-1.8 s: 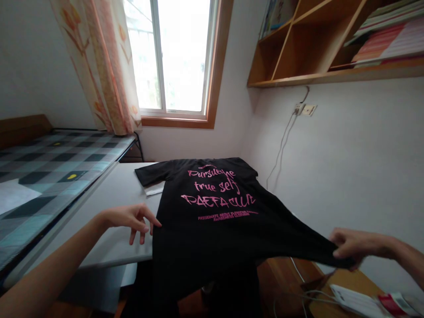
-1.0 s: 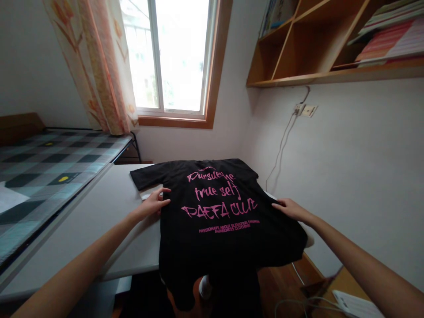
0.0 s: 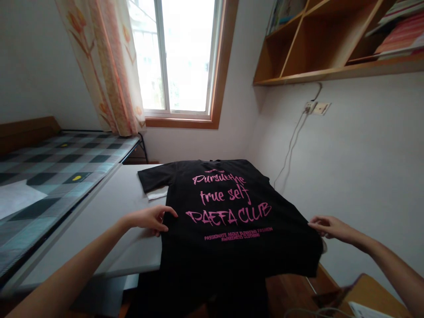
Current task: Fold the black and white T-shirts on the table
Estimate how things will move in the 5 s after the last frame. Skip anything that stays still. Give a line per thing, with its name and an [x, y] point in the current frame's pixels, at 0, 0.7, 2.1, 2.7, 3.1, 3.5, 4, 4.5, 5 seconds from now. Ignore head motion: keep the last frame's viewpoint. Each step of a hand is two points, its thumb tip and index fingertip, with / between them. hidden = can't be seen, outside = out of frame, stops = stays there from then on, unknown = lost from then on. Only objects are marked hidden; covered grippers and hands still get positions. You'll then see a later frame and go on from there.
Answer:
black T-shirt with pink lettering: [229, 219] [225, 219] [222, 217] [181, 219] [184, 219] stops
left hand: [169, 232]/[177, 220] [158, 195]/[162, 188] [155, 178]/[157, 179] [124, 188]/[132, 183] [164, 182]/[161, 175] [163, 183]/[161, 177] [163, 184]/[161, 177] [162, 183]/[160, 177] [155, 183]/[150, 177]

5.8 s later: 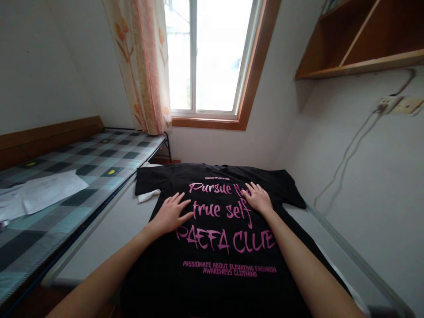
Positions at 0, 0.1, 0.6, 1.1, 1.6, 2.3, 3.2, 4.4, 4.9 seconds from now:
black T-shirt with pink lettering: [223, 235] [224, 235] [225, 234] [222, 223] [221, 211] [220, 214] [203, 224] [211, 218] [212, 217]
white T-shirt: [148, 196] [148, 196] [150, 196] [162, 180] [175, 166] [172, 167] [86, 243] [150, 283] [146, 285]
left hand: [192, 212]/[190, 199] [197, 223]/[193, 206] [194, 222]/[193, 201] [197, 204]/[194, 187] [204, 181]/[198, 174] [204, 186]/[196, 178] [173, 201]/[170, 192] [188, 183]/[185, 174] [174, 202]/[167, 188]
right hand: [243, 191]/[247, 184] [245, 191]/[248, 184] [254, 197]/[252, 189] [257, 191]/[256, 184] [259, 181]/[261, 178] [265, 184]/[264, 186] [256, 190]/[261, 189] [294, 223]/[287, 213] [267, 222]/[267, 209]

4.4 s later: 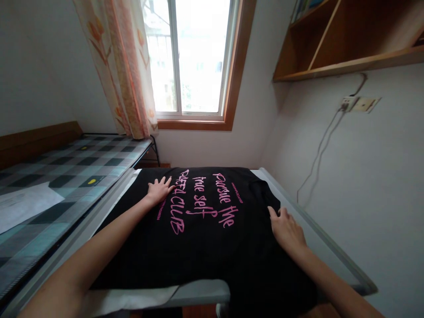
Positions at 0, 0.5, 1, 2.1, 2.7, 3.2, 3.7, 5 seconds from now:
black T-shirt with pink lettering: [199, 221] [200, 220] [197, 206] [197, 194] stops
white T-shirt: [129, 300] [127, 302] [132, 265] [145, 228] stops
left hand: [174, 187]/[172, 178] [160, 209]/[153, 194] [159, 195]/[151, 185] [160, 185]/[155, 181] [165, 189]/[161, 183] [162, 189]/[161, 182] [159, 190]/[156, 182] [154, 194]/[153, 188]
right hand: [276, 217]/[270, 208] [252, 219]/[253, 206] [241, 199]/[240, 189] [233, 185]/[235, 179] [233, 188]/[236, 182] [232, 189]/[236, 183] [235, 189]/[239, 183] [242, 191]/[240, 189]

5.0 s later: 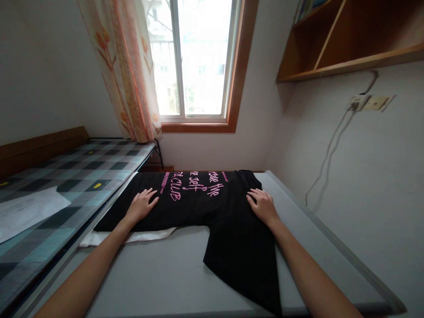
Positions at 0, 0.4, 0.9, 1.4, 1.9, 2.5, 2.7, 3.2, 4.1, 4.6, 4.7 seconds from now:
black T-shirt with pink lettering: [200, 201] [199, 202] [199, 202] [199, 202] [200, 202] [198, 200] [198, 200] [198, 201] [193, 196] stops
left hand: [158, 199]/[156, 192] [157, 199]/[157, 192] [157, 199]/[156, 192] [157, 199]/[156, 192] [163, 201]/[163, 194] [218, 219]/[226, 211] [209, 225]/[225, 221] [210, 242]/[228, 221] [211, 195]/[209, 195] [211, 199]/[212, 198] [210, 200]/[212, 199]
right hand: [248, 196]/[246, 193] [239, 195]/[240, 188] [242, 197]/[241, 190] [242, 197]/[241, 190] [241, 197]/[241, 191] [253, 196]/[249, 193] [253, 195]/[249, 194] [252, 196]/[248, 194] [265, 184]/[258, 190] [247, 197]/[248, 196] [248, 198]/[247, 195]

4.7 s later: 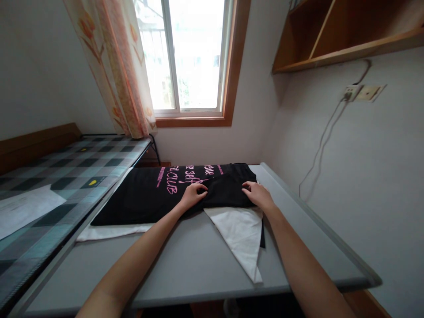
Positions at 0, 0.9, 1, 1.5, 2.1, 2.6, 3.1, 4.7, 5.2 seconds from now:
black T-shirt with pink lettering: [187, 190] [188, 189] [187, 189] [188, 190] [189, 191] [188, 192] [188, 192] [185, 201] [189, 196]
left hand: [206, 192]/[208, 191] [215, 204]/[216, 191] [215, 204]/[216, 191] [205, 191]/[204, 183] [146, 189]/[144, 181] [145, 192]/[140, 182] [151, 187]/[142, 182] [160, 249]/[173, 219] [116, 235]/[123, 232]
right hand: [242, 189]/[242, 186] [225, 193]/[225, 185] [226, 193]/[227, 184] [227, 193]/[227, 185] [231, 193]/[230, 186] [242, 202]/[238, 191] [254, 202]/[242, 194] [267, 204]/[263, 204] [265, 197]/[265, 200]

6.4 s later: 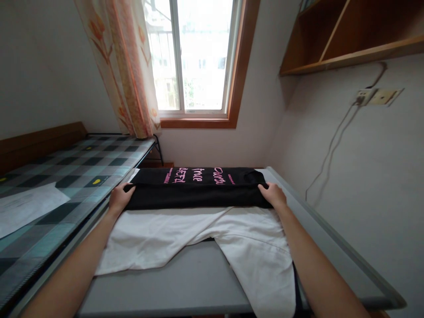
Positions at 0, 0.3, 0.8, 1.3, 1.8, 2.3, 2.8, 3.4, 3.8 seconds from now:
left hand: [134, 186]/[132, 185] [132, 189]/[127, 187] [131, 190]/[127, 189] [126, 184]/[124, 183] [135, 188]/[137, 181] [144, 191]/[147, 183] [144, 191]/[147, 183] [147, 182]/[145, 182] [149, 182]/[147, 181]
right hand: [259, 185]/[262, 185] [261, 185]/[260, 186] [261, 189]/[261, 189] [263, 185]/[265, 185] [258, 187]/[255, 183] [261, 187]/[255, 181] [255, 184]/[251, 185] [254, 180]/[256, 183] [251, 180]/[253, 181]

